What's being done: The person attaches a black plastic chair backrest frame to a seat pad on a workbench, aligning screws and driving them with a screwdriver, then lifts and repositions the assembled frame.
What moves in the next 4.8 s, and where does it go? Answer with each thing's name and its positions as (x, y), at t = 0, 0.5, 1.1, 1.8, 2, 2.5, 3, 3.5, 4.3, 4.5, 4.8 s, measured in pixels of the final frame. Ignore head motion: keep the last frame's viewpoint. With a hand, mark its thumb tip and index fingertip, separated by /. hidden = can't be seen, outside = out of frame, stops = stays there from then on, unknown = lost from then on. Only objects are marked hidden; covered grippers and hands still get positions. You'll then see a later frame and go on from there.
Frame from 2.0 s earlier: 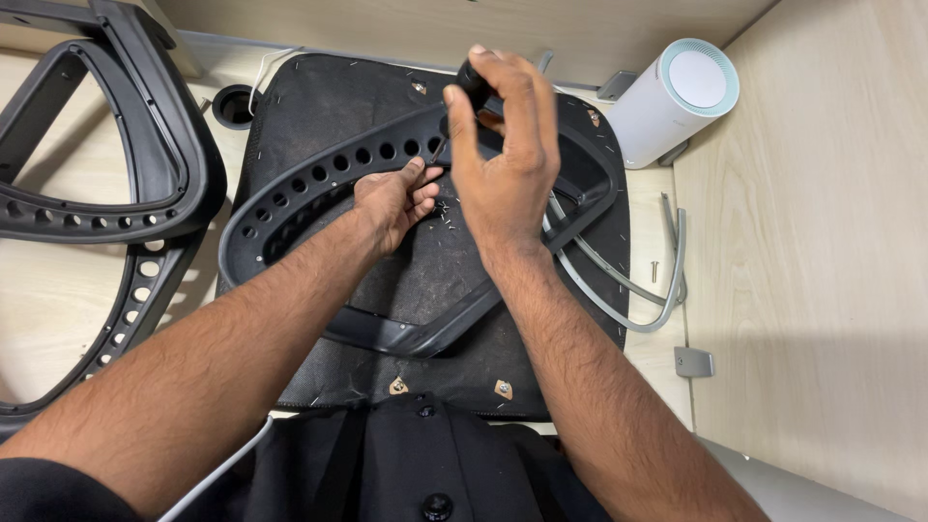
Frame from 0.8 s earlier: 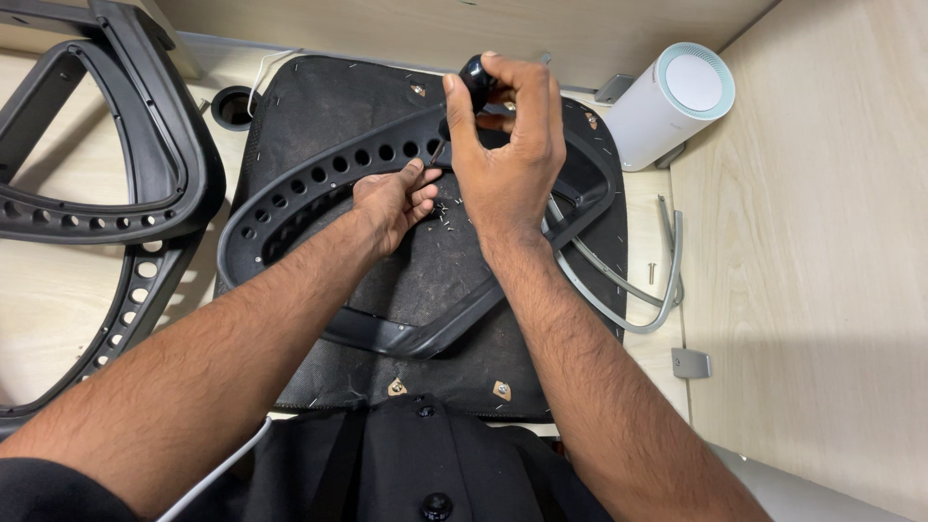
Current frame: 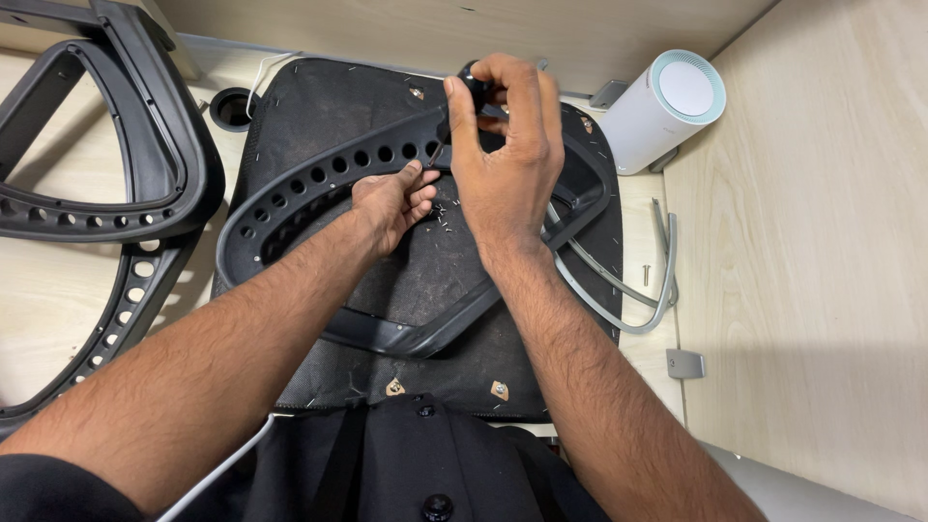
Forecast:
right hand: (456, 95)/(474, 83) (456, 99)/(480, 85) (457, 105)/(469, 78) (469, 99)/(487, 70) (456, 91)/(484, 73) (463, 93)/(487, 73) (468, 91)/(486, 76) (471, 95)/(485, 72) (483, 87)/(498, 71) (474, 99)/(492, 72) (470, 94)/(495, 76)

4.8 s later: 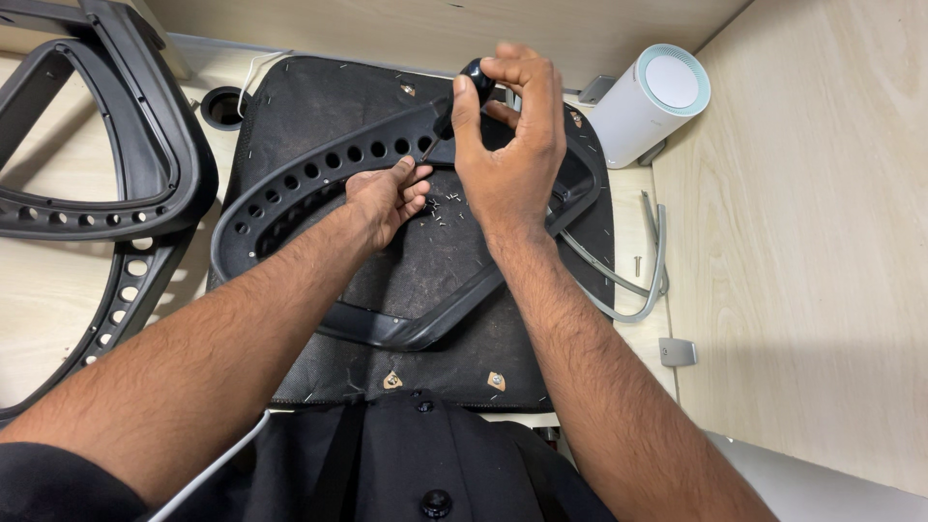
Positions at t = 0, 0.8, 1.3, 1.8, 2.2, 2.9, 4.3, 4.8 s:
black-handled screwdriver: (457, 101) (466, 104) (467, 104) (455, 101) (463, 105) (468, 131) (464, 129) (455, 151)
right hand: (461, 89)/(486, 70) (458, 88)/(494, 80) (466, 89)/(497, 82) (469, 91)/(487, 75) (454, 70)/(479, 53) (481, 153)/(489, 116) (477, 145)/(494, 144) (474, 153)/(477, 147)

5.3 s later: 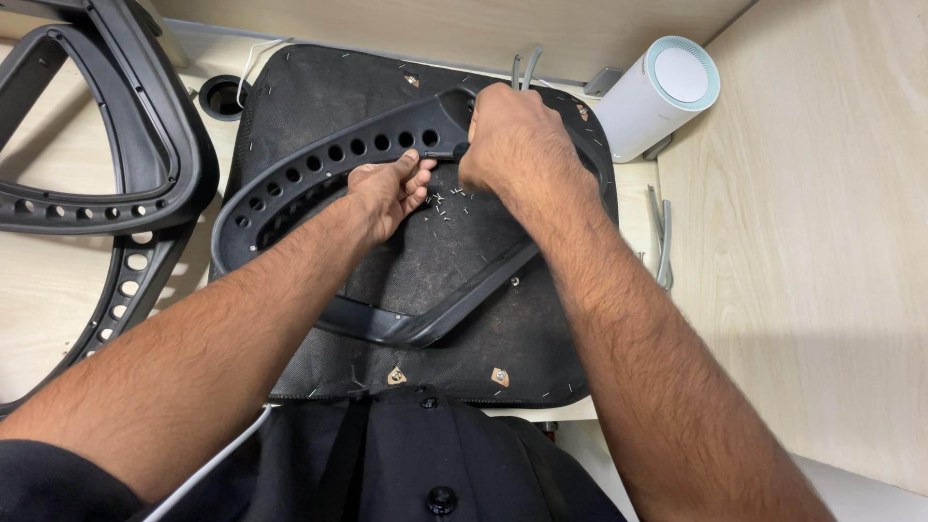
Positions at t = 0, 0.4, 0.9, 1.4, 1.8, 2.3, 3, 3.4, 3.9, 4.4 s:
right hand: (482, 175)/(490, 151) (485, 153)/(497, 159) (484, 142)/(498, 129) (471, 144)/(492, 137) (471, 144)/(486, 168) (483, 137)/(497, 145) (471, 174)/(500, 132) (471, 149)/(506, 136) (485, 130)/(505, 128) (468, 136)/(508, 139)

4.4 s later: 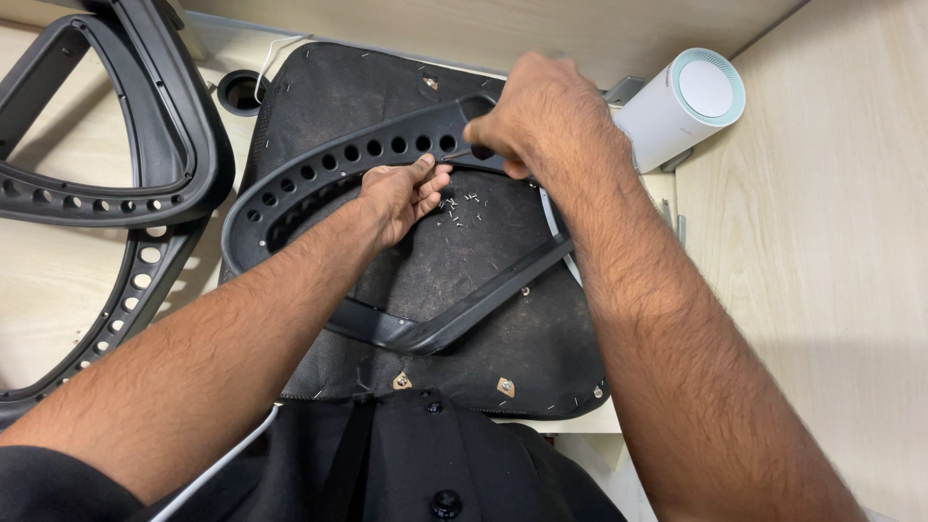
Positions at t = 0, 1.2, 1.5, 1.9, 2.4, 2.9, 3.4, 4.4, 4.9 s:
right hand: (484, 140)/(523, 144) (495, 171)/(512, 136) (489, 143)/(516, 115) (511, 159)/(511, 131) (502, 164)/(509, 129) (510, 153)/(503, 124) (503, 160)/(507, 129) (496, 117)/(516, 123) (502, 133)/(516, 147)

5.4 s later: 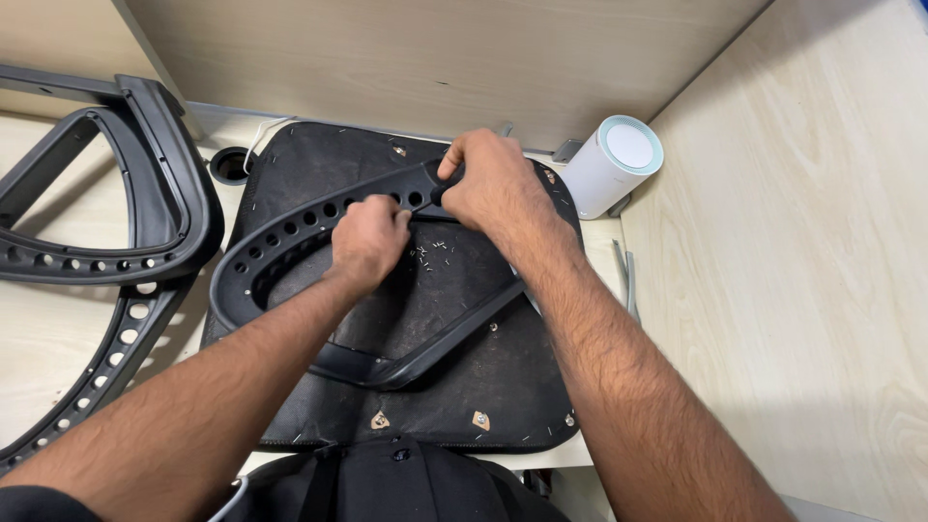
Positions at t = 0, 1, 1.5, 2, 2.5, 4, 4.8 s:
black-handled screwdriver: (439, 194) (385, 283) (408, 271) (431, 256) (513, 260) (562, 227) (543, 219)
left hand: (404, 214)/(398, 219) (399, 236)/(399, 219) (409, 228)/(420, 251) (412, 240)/(428, 248) (384, 254)/(390, 239) (341, 226)/(361, 170) (409, 254)/(407, 247)
right hand: (460, 199)/(449, 174) (417, 242)/(394, 206) (432, 251)/(423, 207) (457, 264)/(437, 242) (519, 248)/(511, 234) (547, 242)/(578, 242) (501, 220)/(511, 212)

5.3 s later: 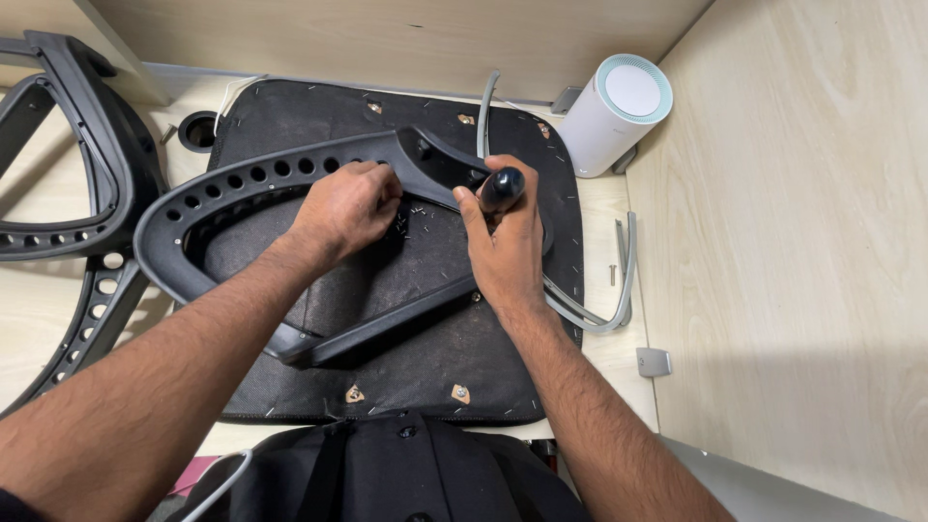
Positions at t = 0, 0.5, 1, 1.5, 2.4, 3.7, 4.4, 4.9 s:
black-handled screwdriver: (500, 191) (552, 210) (584, 205) (568, 203) (563, 202) (542, 187) (543, 166) (543, 148)
black perforated plastic chair frame: (342, 158) (346, 159) (358, 166) (359, 167) (357, 166) (343, 168) (349, 166) (354, 168)
left hand: (392, 205)/(388, 196) (405, 192)/(400, 186) (466, 209)/(464, 203) (462, 206)/(461, 204) (459, 214)/(465, 207) (444, 234)/(463, 212) stops
right hand: (463, 198)/(489, 165) (512, 197)/(539, 179) (546, 191)/(569, 177) (531, 190)/(555, 175) (525, 192)/(548, 176) (507, 190)/(598, 140) (528, 183)/(595, 127) (528, 162)/(594, 107)

